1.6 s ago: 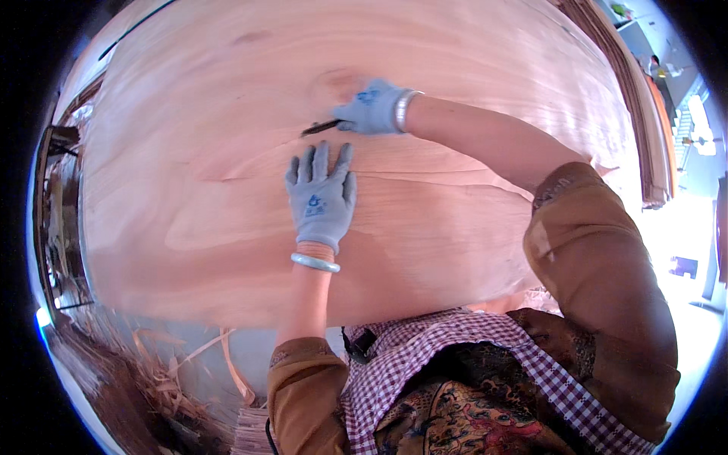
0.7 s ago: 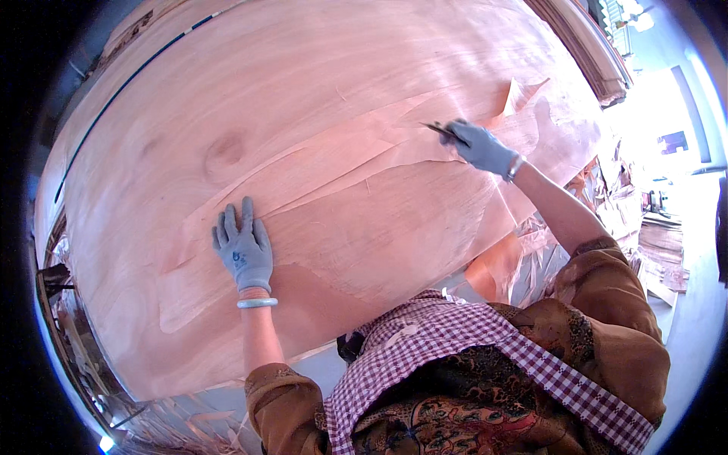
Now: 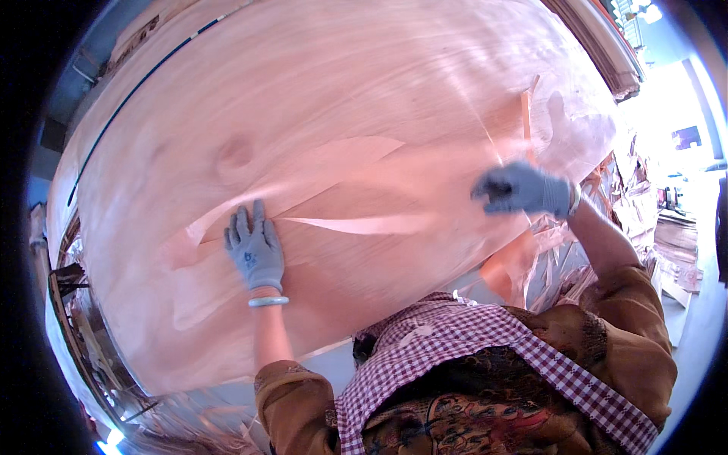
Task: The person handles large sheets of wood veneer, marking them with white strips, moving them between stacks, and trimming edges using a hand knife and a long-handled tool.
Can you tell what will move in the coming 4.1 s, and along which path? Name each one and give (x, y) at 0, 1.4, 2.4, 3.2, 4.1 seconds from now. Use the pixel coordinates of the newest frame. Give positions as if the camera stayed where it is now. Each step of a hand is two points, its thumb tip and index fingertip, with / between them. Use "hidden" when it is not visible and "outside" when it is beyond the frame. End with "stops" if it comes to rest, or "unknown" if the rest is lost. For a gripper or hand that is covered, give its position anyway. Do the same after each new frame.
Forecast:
black hand knife: (494, 190) (329, 199) (296, 272) (219, 277) (228, 266)
veneer offcut strips: (353, 182) (249, 381) hidden hidden hidden
white tape strip: hidden hidden (320, 339) (267, 319) (269, 305)
left hand: (267, 224)/(258, 202) (309, 450)/(299, 441) (223, 314)/(228, 307) (215, 295)/(215, 304) (215, 290)/(211, 276)
right hand: (487, 209)/(471, 192) (340, 226)/(338, 222) (290, 307)/(299, 300) (228, 306)/(234, 300) (235, 292)/(241, 290)

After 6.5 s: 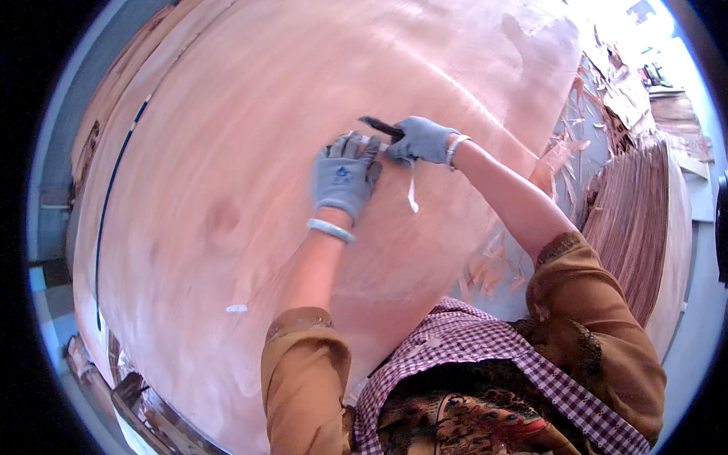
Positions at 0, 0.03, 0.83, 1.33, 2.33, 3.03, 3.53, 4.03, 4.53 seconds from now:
black hand knife: (382, 126) (386, 127) (260, 191) (291, 192) (314, 224) (347, 424) outside outside outside
white tape strip: (411, 188) (411, 189) (320, 215) (361, 235) hidden (352, 410) outside outside outside
left hand: (374, 164)/(373, 142) (375, 164)/(374, 142) (282, 233)/(266, 216) (291, 233)/(273, 211) (332, 263)/(318, 237) outside/(361, 452) outside outside outside
right hand: (392, 153)/(403, 152) (393, 154)/(405, 155) (281, 208)/(284, 203) (300, 235)/(308, 235) (335, 242)/(338, 241) (354, 433)/(358, 425) outside outside outside

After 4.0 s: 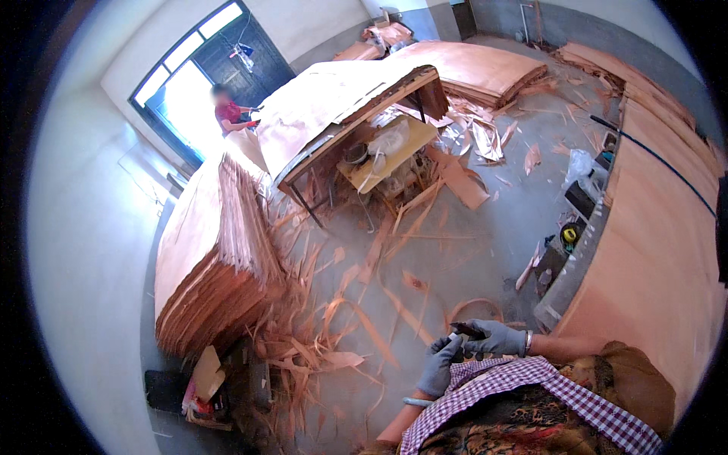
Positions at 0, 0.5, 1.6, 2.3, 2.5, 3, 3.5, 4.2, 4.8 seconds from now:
black hand knife: (466, 330) (465, 236) (569, 211) (557, 246) (546, 248) (522, 259) (530, 248) (528, 238) (538, 222)
long blue rod: (665, 163) (665, 163) (665, 163) (665, 163) (665, 163) (665, 163) (675, 199) (675, 197) (669, 190)
white tape strip: (454, 337) (452, 239) (569, 199) (563, 233) (565, 231) stops
left hand: (457, 339)/(462, 338) (455, 240)/(454, 241) (542, 140)/(544, 146) (555, 225)/(566, 239) (562, 214)/(571, 227) (599, 132)/(601, 130) (596, 143)/(599, 142) (594, 145)/(601, 140) (589, 138)/(588, 138)
right hand: (467, 347)/(455, 325) (458, 246)/(458, 233) (560, 202)/(561, 208) (562, 236)/(560, 241) (550, 237)/(547, 244) (523, 246)/(525, 246) (532, 237)/(535, 241) (529, 227)/(530, 231) (542, 215)/(540, 214)

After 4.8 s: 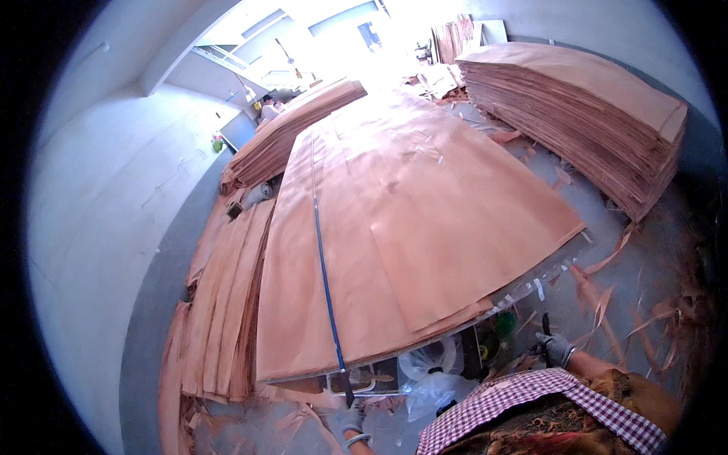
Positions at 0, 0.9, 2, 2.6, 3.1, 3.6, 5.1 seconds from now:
black hand knife: (546, 326) (560, 321) (573, 369) (594, 307) (621, 240) (640, 179) (673, 109)
long blue rod: (325, 279) (454, 239) (365, 357) (549, 287) (640, 292) (641, 233) (683, 141)
large patched veneer sheet: (398, 227) (398, 227) (426, 210) (442, 199) (475, 170) (561, 151) (613, 88)
left hand: (361, 397)/(357, 401) (413, 351)/(420, 343) (408, 306)/(403, 306) (400, 279)/(398, 279) (545, 323)/(542, 320) (587, 237)/(586, 240) (644, 121)/(645, 127)
right hand: (537, 334)/(532, 342) (553, 330)/(556, 331) (528, 388)/(521, 384) (588, 317)/(581, 310) (620, 249)/(613, 247) (639, 184)/(635, 192) (672, 114)/(672, 116)

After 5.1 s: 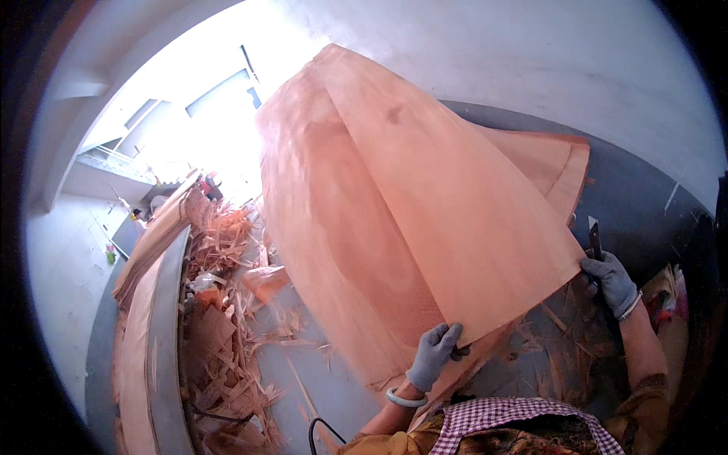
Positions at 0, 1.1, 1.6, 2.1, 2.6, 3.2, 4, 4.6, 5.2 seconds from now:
black hand knife: (595, 238) (559, 188) (558, 187) (558, 175) (543, 163) (534, 156) (536, 174) (559, 179) (581, 183)
long blue rod: (609, 318) (591, 227) (588, 216) (585, 205) (581, 195) (574, 183) (575, 205) (555, 184) (537, 162)
large patched veneer sheet: (392, 216) (409, 224) (409, 231) (410, 228) (399, 221) (392, 243) (419, 248) (410, 230) (435, 219)
left hand: (455, 327)/(462, 333) (378, 385)/(380, 377) (373, 391)/(372, 381) (373, 373)/(360, 379) (399, 352)/(386, 359) (385, 352)/(393, 353) (371, 383)/(374, 392) (371, 387)/(370, 395) (365, 391)/(362, 398)
right hand: (585, 261)/(584, 265) (559, 198)/(561, 199) (559, 194)/(558, 196) (558, 181)/(561, 185) (542, 170)/(545, 172) (534, 165)/(536, 166) (539, 186)/(540, 188) (561, 188)/(563, 189) (582, 191)/(583, 194)

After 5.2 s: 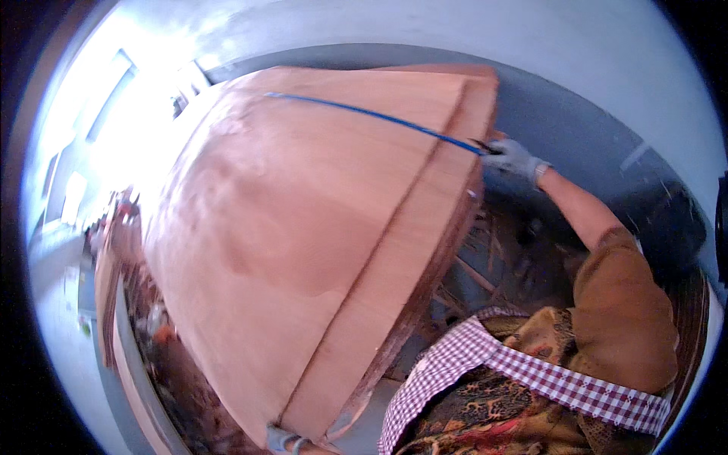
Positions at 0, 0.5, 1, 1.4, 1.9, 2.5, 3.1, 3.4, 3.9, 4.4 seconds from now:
black hand knife: (483, 146) (430, 157) (409, 160) (329, 229) (214, 421) outside outside outside outside outside
long blue rod: (404, 123) (352, 137) (325, 148) (253, 249) (195, 439) outside outside outside outside outside
large patched veneer sheet: (296, 216) (285, 223) (273, 240) (241, 164) stops
left hand: (275, 425)/(277, 428) (277, 420)/(279, 424) (288, 416)/(291, 418) (403, 451)/(395, 449) outside outside outside outside unknown
right hand: (485, 160)/(489, 160) (431, 172)/(438, 177) (413, 176)/(422, 179) (333, 257)/(328, 259) (233, 431)/(235, 432) outside outside outside outside outside

